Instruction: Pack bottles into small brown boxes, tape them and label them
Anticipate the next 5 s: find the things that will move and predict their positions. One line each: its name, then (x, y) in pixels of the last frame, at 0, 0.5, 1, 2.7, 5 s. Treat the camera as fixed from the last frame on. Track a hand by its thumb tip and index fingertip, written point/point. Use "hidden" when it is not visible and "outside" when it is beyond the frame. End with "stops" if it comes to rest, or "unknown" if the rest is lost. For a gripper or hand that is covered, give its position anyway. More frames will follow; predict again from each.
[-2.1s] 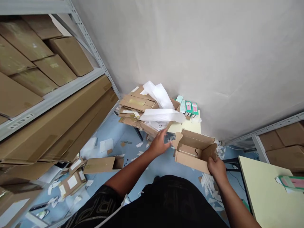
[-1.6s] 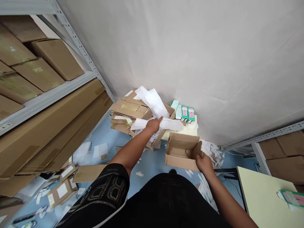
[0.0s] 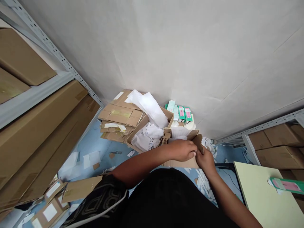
small brown cardboard box: (181, 152) (183, 148) (179, 151) (282, 198) (282, 198)
green and pink product carton: (287, 186) (287, 186) (287, 186) (287, 186) (274, 195)
white foam strip: (180, 133) (179, 137) (183, 147) (298, 190) hidden
left hand: (193, 154)/(195, 154) (176, 140)/(182, 129) (186, 157)/(185, 153) (295, 174)/(289, 168) (299, 187)/(292, 176)

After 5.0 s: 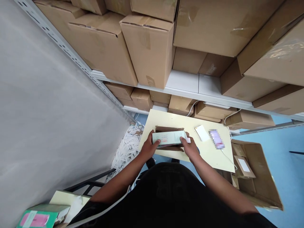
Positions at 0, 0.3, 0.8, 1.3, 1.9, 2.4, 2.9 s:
small brown cardboard box: (170, 140) (170, 140) (169, 142) (168, 143) (167, 140) (168, 141) (150, 180)
green and pink product carton: (170, 137) (172, 139) (168, 139) (169, 139) (168, 139) (167, 140) (148, 171)
left hand: (159, 140)/(154, 130) (162, 141)/(156, 130) (157, 142)/(156, 131) (162, 145)/(163, 141) (155, 140)/(155, 138) (160, 151)/(159, 148) (146, 218)/(141, 206)
right hand: (182, 138)/(183, 138) (182, 140)/(182, 144) (178, 143)/(181, 146) (173, 148)/(173, 148) (181, 145)/(184, 141) (181, 142)/(182, 142) (161, 175)/(158, 170)

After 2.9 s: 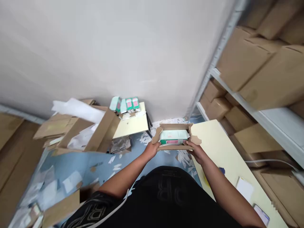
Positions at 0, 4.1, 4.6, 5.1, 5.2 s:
small brown cardboard box: (175, 137) hidden (199, 146) (207, 137) (205, 140)
wide white foam sheet: (80, 110) hidden (213, 154) (226, 121) (223, 123)
left hand: (160, 142)/(161, 138) (135, 138)/(140, 135) (185, 142)/(190, 137) (195, 129)/(203, 130) (194, 129)/(202, 132)

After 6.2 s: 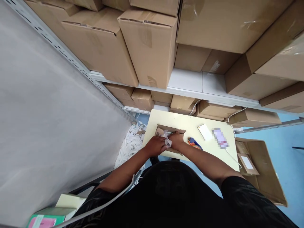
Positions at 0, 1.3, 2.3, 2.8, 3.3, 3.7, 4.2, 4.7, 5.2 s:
small brown cardboard box: (170, 139) (169, 139) (169, 138) (170, 139) (170, 138) (166, 141) (163, 143) (161, 142) (163, 141)
blue and orange tape dispenser: (195, 144) (195, 144) (195, 144) (193, 146) (194, 147) (179, 138) (167, 137) (164, 137) (163, 136)
left hand: (167, 148)/(167, 144) (162, 137)/(163, 134) (164, 142)/(168, 139) (165, 142)/(166, 140) (165, 139)/(165, 133) (162, 129)/(165, 134) (162, 132)/(162, 135) (149, 133)/(152, 133) (157, 145)/(160, 131)
right hand: (169, 142)/(170, 141) (177, 146)/(176, 144) (182, 140)/(180, 137) (193, 147)/(196, 144) (197, 147)/(196, 145) (184, 144)/(184, 132) (174, 143)/(171, 131) (171, 142)/(168, 131) (168, 141)/(166, 130)

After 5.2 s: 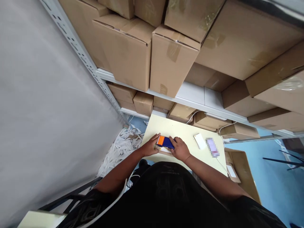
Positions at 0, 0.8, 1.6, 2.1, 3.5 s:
small brown cardboard box: (165, 148) (172, 146) (172, 145) (169, 145) (176, 140)
blue and orange tape dispenser: (165, 142) (202, 154) (191, 157) hidden (191, 147)
left hand: (159, 151)/(162, 138) (162, 147)/(163, 137) (161, 146)/(163, 135) (160, 154)/(156, 138) (185, 144)/(183, 149)
right hand: (170, 148)/(169, 137) (206, 158)/(201, 149) (193, 158)/(188, 152) unknown

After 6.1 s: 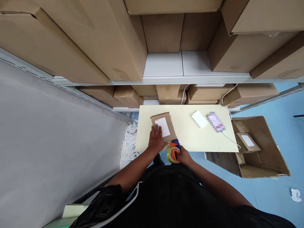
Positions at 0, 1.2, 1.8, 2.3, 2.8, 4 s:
blue and orange tape dispenser: hidden (178, 131) (181, 157) (175, 155) hidden (179, 66)
left hand: (168, 142)/(160, 126) (164, 146)/(164, 130) (168, 138)/(163, 123) (168, 140)/(164, 124) (169, 139)/(171, 127) (150, 141)/(152, 131)

